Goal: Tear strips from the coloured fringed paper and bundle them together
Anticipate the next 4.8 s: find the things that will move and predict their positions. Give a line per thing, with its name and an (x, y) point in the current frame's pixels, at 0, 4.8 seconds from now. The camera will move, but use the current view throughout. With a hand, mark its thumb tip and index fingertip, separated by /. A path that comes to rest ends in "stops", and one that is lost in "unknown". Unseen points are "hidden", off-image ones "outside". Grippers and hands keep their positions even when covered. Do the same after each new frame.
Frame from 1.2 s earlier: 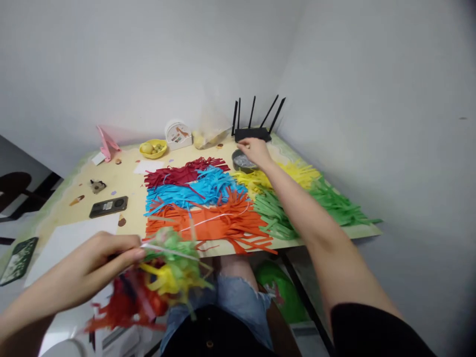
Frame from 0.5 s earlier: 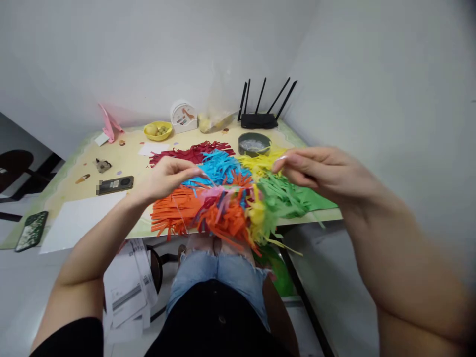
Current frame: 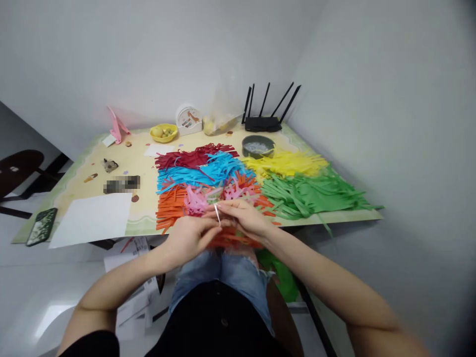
multicoloured fringed paper bundle: (221, 210) (208, 188)
left hand: (221, 228)/(221, 236) (199, 156)/(194, 140)
right hand: (214, 206)/(209, 215) (220, 148)/(225, 156)

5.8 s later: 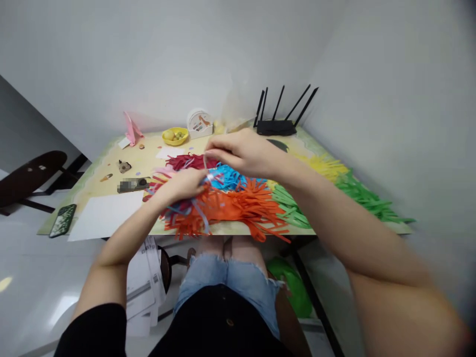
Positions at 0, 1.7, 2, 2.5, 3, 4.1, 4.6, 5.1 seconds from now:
multicoloured fringed paper bundle: (190, 198) (178, 193) (179, 186) stops
white printed paper envelope: (139, 278) (134, 279) (137, 283) (124, 292) (183, 251) (235, 246) (229, 243) (233, 241)
left hand: (201, 185)/(202, 184) (126, 279)/(118, 282) (130, 292)/(122, 296) (109, 305)/(108, 307) (163, 276)/(161, 270) (218, 242)/(195, 245) unknown
right hand: (211, 152)/(215, 158) (177, 177)/(181, 173) (203, 178)/(205, 166) (207, 227)/(206, 219) (194, 267)/(191, 263) (239, 272)/(234, 258) (235, 257)/(231, 244) (239, 247)/(237, 240)

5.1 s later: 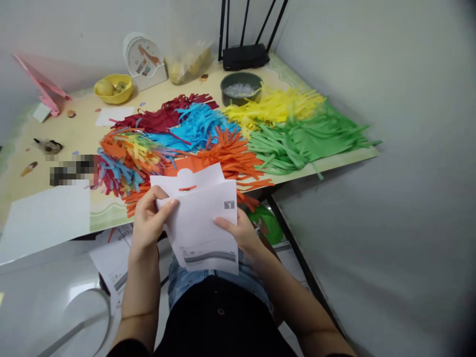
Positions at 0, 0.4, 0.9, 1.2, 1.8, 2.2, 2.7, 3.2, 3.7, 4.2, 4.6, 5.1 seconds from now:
white printed paper envelope: (202, 220) (204, 202) (245, 195) (224, 197) (192, 215) (194, 193) (208, 199) (197, 208) (202, 212) (201, 215) (201, 221) (204, 230)
left hand: (176, 199)/(163, 209) (187, 210)/(170, 195) unknown
right hand: (213, 221)/(211, 211) (215, 214)/(213, 208) (281, 208)/(258, 217) (265, 199)/(254, 214) (217, 216)/(213, 219) (222, 204)/(225, 216) (232, 190)/(227, 195) (216, 190)/(226, 172) (228, 192)/(243, 183) (235, 190)/(240, 193) (233, 192)/(240, 187) (231, 197)/(228, 189)

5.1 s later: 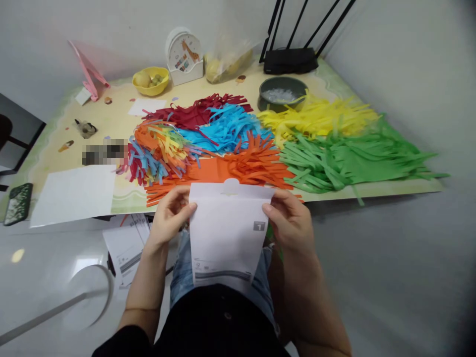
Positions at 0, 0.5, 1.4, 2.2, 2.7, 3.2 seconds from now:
white printed paper envelope: (227, 233) (228, 249) (223, 248) (227, 241) (240, 236) (245, 250)
left hand: (196, 203)/(195, 194) (203, 213)/(212, 212) (217, 214)/(218, 213) (226, 200)/(223, 204) (230, 197)/(230, 201) (239, 210)/(242, 209)
right hand: (260, 205)/(257, 196) (253, 217)/(235, 221) (232, 209)/(227, 202) unknown

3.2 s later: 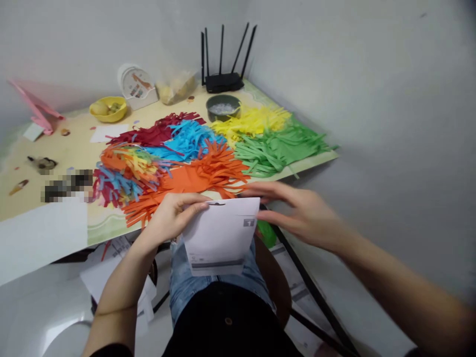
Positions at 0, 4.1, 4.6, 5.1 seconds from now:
white printed paper envelope: (219, 236) (180, 227) (180, 226) (196, 220)
right hand: (246, 211)/(241, 206) (198, 200)/(193, 195) (202, 197)/(191, 194) (205, 188)/(191, 185)

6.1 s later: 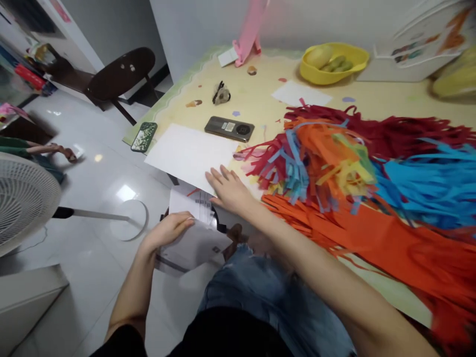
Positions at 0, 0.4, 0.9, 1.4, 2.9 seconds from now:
white printed paper envelope: (192, 248) (188, 236) (183, 235) (188, 225) (206, 222)
clear plastic sleeve with white backing: (192, 157) (188, 171) (203, 184) (214, 175) (214, 198)
left hand: (194, 221)/(190, 231) (173, 191)/(185, 194) (167, 212)/(179, 212) (175, 183)/(177, 191) (213, 185)/(215, 192)
right hand: (214, 197)/(209, 175) (219, 209)/(211, 206) (235, 181)/(238, 175) (251, 169)/(249, 164) (231, 176)/(224, 170)

